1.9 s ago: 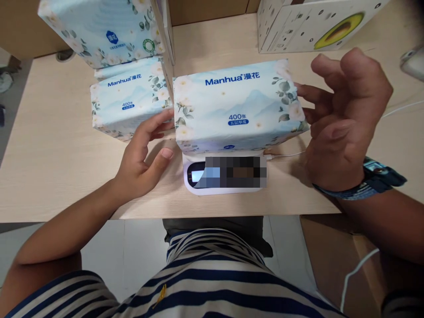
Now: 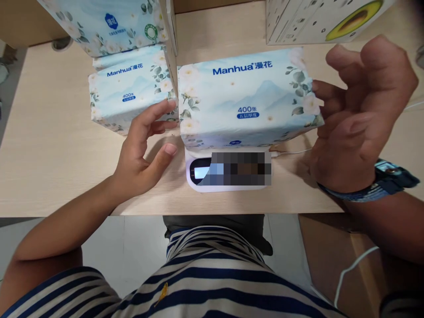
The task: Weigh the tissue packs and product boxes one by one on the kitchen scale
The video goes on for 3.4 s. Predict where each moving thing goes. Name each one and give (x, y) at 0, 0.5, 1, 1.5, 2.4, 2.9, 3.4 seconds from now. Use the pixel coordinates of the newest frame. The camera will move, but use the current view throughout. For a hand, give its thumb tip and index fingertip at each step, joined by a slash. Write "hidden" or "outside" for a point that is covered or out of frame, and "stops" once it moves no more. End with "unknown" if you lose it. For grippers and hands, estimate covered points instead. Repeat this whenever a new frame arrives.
blue floral Manhua tissue pack: (246, 98) (246, 98) (260, 124) outside (351, 22) stops
blue floral Manhua tissue pack: (131, 95) (131, 95) (131, 95) (131, 95) (131, 95) (70, 81) (228, 120)
left hand: (174, 154)/(171, 102) (173, 152)/(169, 104) (179, 225)/(182, 138) outside outside outside/(27, 65) (209, 149)/(143, 53)
right hand: (360, 128)/(375, 45) (389, 102)/(404, 25) (274, 209)/(422, 80) outside (247, 50)/outside unknown

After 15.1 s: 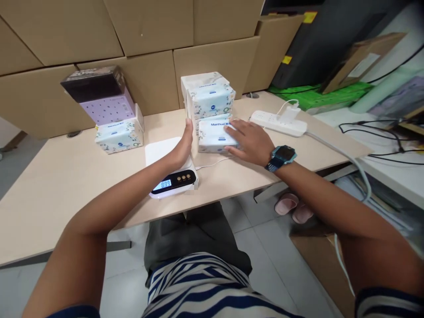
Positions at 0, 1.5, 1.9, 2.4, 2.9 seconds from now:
blue floral Manhua tissue pack: (119, 136) (138, 136) (150, 142) stops
left hand: (189, 110)/(202, 110) (73, 114)/(104, 103) (118, 144)/(147, 133) (126, 157)/(147, 142) (131, 153)/(152, 144)
right hand: (223, 146)/(223, 127) (176, 87)/(178, 111) (181, 127)/(175, 132) (189, 145)/(184, 138) (190, 144)/(183, 136)

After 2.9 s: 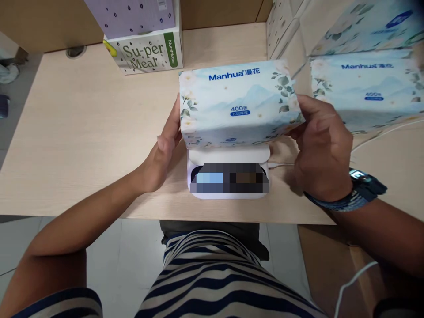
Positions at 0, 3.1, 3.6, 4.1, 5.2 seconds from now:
blue floral Manhua tissue pack: (238, 104) (243, 102) hidden outside outside
right hand: (316, 125)/(284, 94) (336, 131)/(327, 80) unknown

